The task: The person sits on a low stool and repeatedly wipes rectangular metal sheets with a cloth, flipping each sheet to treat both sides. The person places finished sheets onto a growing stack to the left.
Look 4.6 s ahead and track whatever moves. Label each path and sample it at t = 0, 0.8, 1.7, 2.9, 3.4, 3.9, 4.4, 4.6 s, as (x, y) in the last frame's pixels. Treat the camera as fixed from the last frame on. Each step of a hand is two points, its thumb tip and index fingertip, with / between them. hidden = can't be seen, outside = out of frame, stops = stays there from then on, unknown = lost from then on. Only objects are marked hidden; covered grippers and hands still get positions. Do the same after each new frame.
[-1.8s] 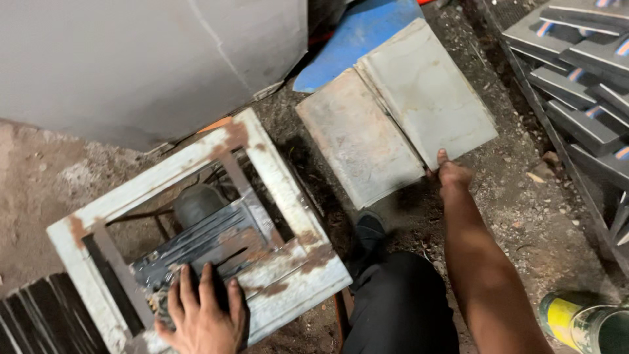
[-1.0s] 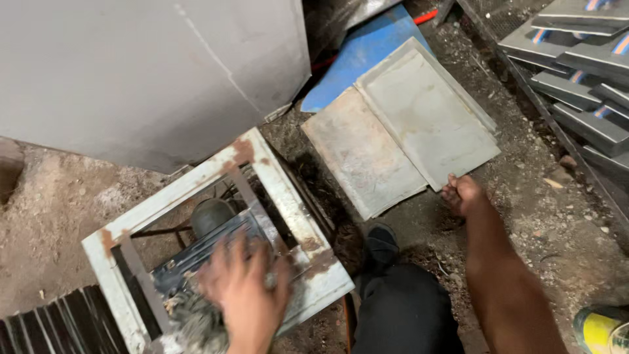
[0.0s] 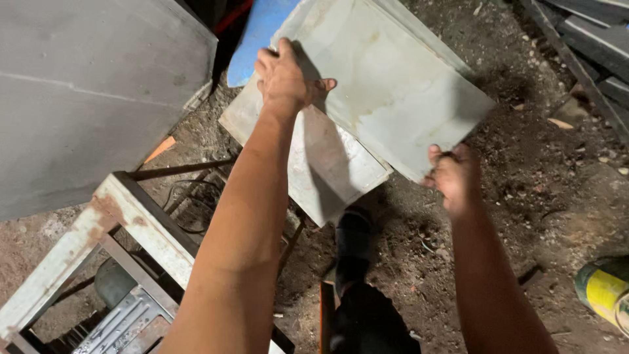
plain grey metal sheet: (391, 84) (372, 165) (231, 286) (227, 295) (216, 308) (216, 310) (224, 300) (230, 296)
crumpled grey cloth: outside outside outside (180, 332) (194, 287) (190, 331) outside (208, 341)
left hand: (332, 86)/(285, 47) (205, 256)/(213, 230) (201, 328)/(194, 317) (234, 292)/(215, 267) (242, 273)/(232, 255) (235, 316)/(208, 296) (226, 351)/(195, 333) outside/(200, 330)
right hand: (433, 144)/(438, 155) (503, 161)/(510, 151) (262, 262)/(280, 228) (261, 271)/(284, 242) (252, 275)/(275, 243) (255, 273)/(277, 242) (256, 272)/(279, 249) (259, 269)/(282, 247)

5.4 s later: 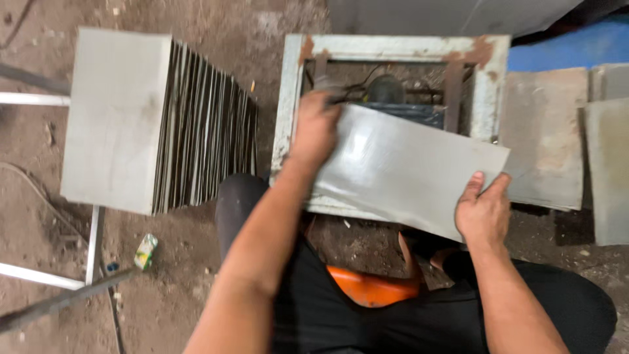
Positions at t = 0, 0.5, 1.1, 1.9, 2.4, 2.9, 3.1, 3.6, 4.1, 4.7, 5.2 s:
plain grey metal sheet: (405, 169) (392, 167) (390, 163) (395, 163) (393, 160) (390, 159) (389, 161) (393, 167) (399, 162) (385, 166) (392, 160)
crumpled grey cloth: (326, 100) (402, 162) (491, 138) (344, 138) (348, 179) (364, 180) (399, 171) (563, 181) (505, 199) (459, 135) (493, 117)
left hand: (330, 116)/(338, 111) (358, 187)/(336, 134) (349, 217)/(323, 145) (349, 214)/(320, 145) (334, 196)/(323, 135) (337, 205)/(319, 142) (345, 216)/(319, 146) (381, 121)/(359, 87) (382, 158)/(394, 70) (318, 205)/(317, 126) (322, 208)/(313, 133)
right hand: (476, 175)/(495, 179) (430, 159)/(445, 138) (464, 154)/(488, 144) (354, 159)/(358, 145) (354, 200)/(362, 184) (371, 202)/(368, 195) (397, 185)/(395, 177) (574, 169)/(588, 172) (494, 187)/(498, 184) (434, 143)/(457, 125) (464, 135)/(473, 115)

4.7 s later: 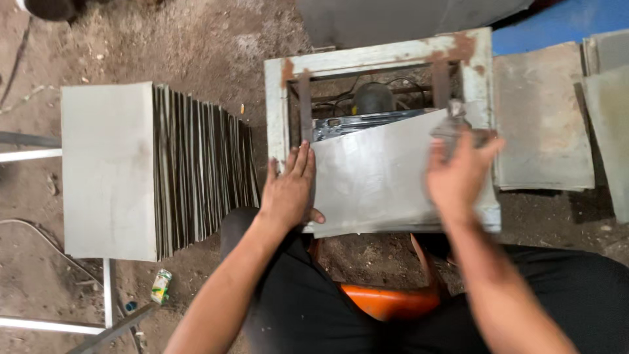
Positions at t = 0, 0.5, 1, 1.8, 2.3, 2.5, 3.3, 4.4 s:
plain grey metal sheet: (383, 175) (390, 168) (389, 165) (403, 157) (408, 160) (411, 158) (431, 161) (387, 172)
crumpled grey cloth: (454, 133) (485, 111) (498, 144) (365, 168) (335, 156) (427, 150) (289, 217) (379, 173)
left hand: (322, 223)/(309, 144) (326, 225)/(307, 151) (325, 223)/(306, 145) (397, 184)/(384, 158) (356, 162)/(352, 149) (433, 158)/(436, 149) (262, 150)/(282, 159) (386, 190)/(376, 180)
right hand: (430, 144)/(451, 123) (460, 132)/(465, 111) (487, 161)/(498, 149) (438, 132)/(465, 107) (444, 146)/(477, 118) (455, 149)/(491, 123) (560, 165)/(570, 161) (460, 171)/(484, 135)

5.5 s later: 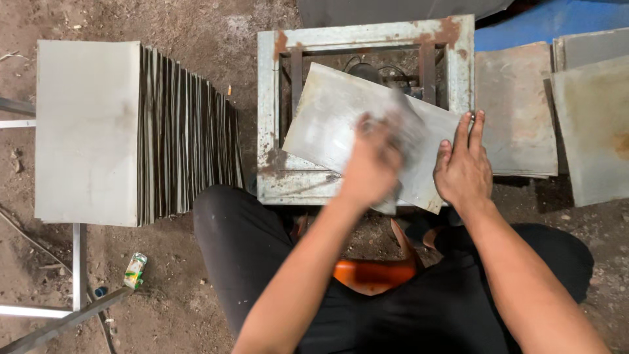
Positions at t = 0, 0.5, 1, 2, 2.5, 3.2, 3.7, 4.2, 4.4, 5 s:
plain grey metal sheet: (374, 138) (380, 139) (379, 140) (376, 143) (373, 141) (374, 145) (379, 140) (359, 151) stops
crumpled grey cloth: (393, 138) (314, 99) (309, 123) (342, 86) (373, 102) (294, 131) (329, 105) (385, 152) (384, 151) (374, 141)
left hand: (392, 153)/(385, 119) (315, 110)/(311, 87) (323, 128)/(324, 113) (353, 86)/(353, 79) (368, 116)/(377, 99) (298, 136)/(292, 136) (338, 118)/(335, 109) (339, 143)/(332, 127) (324, 189)/(307, 133) (322, 196)/(306, 137)
right hand: (446, 145)/(471, 113) (445, 149)/(469, 119) (447, 149)/(469, 118) (449, 152)/(471, 123) (452, 152)/(472, 124) (446, 152)/(465, 118) (451, 149)/(470, 119) (423, 123)/(444, 97) (346, 160)/(366, 130) (352, 127)/(359, 115)

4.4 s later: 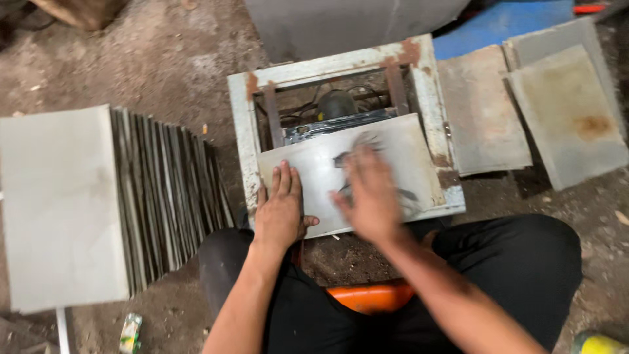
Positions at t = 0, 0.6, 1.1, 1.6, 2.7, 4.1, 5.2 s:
plain grey metal sheet: (350, 177) (350, 176) (347, 176) (345, 177) (355, 172) (381, 158) (379, 156)
crumpled grey cloth: (371, 175) (359, 164) (368, 186) (356, 193) (490, 178) (346, 156) (343, 175)
left hand: (318, 219)/(292, 166) (317, 225)/(291, 169) (316, 226)/(289, 168) (314, 226)/(288, 168) (335, 177)/(327, 109) (316, 212)/(296, 155) (312, 198)/(305, 170)
right hand: (335, 187)/(349, 155) (334, 151)/(339, 139) (354, 180)/(359, 176) (346, 195)/(348, 194) (495, 134)/(496, 132) (340, 164)/(327, 151) (330, 181)/(329, 161)

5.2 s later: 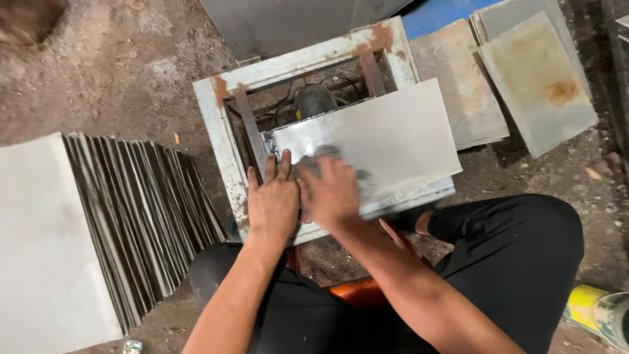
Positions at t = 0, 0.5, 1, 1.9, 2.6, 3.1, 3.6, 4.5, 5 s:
plain grey metal sheet: (364, 148) (369, 146) (368, 152) (382, 151) (442, 110) (72, 259) (33, 255) (6, 254) hidden
crumpled grey cloth: (329, 172) (336, 118) (474, 76) (280, 160) (282, 159) (286, 178) stops
left hand: (301, 199)/(290, 172) (304, 222)/(286, 166) (310, 204)/(291, 173) (311, 162)/(300, 150) (316, 166)/(299, 157) (98, 325)/(114, 341) (88, 317)/(91, 344) (165, 280)/(153, 300) (445, 146)/(421, 149)
right hand: (317, 179)/(313, 159) (318, 125)/(321, 122) (453, 63)/(466, 61) (428, 113)/(453, 121) (444, 48)/(443, 61) (111, 137)/(90, 94) (56, 149)/(31, 124) (368, 59)/(373, 45) (533, 151)/(536, 160)

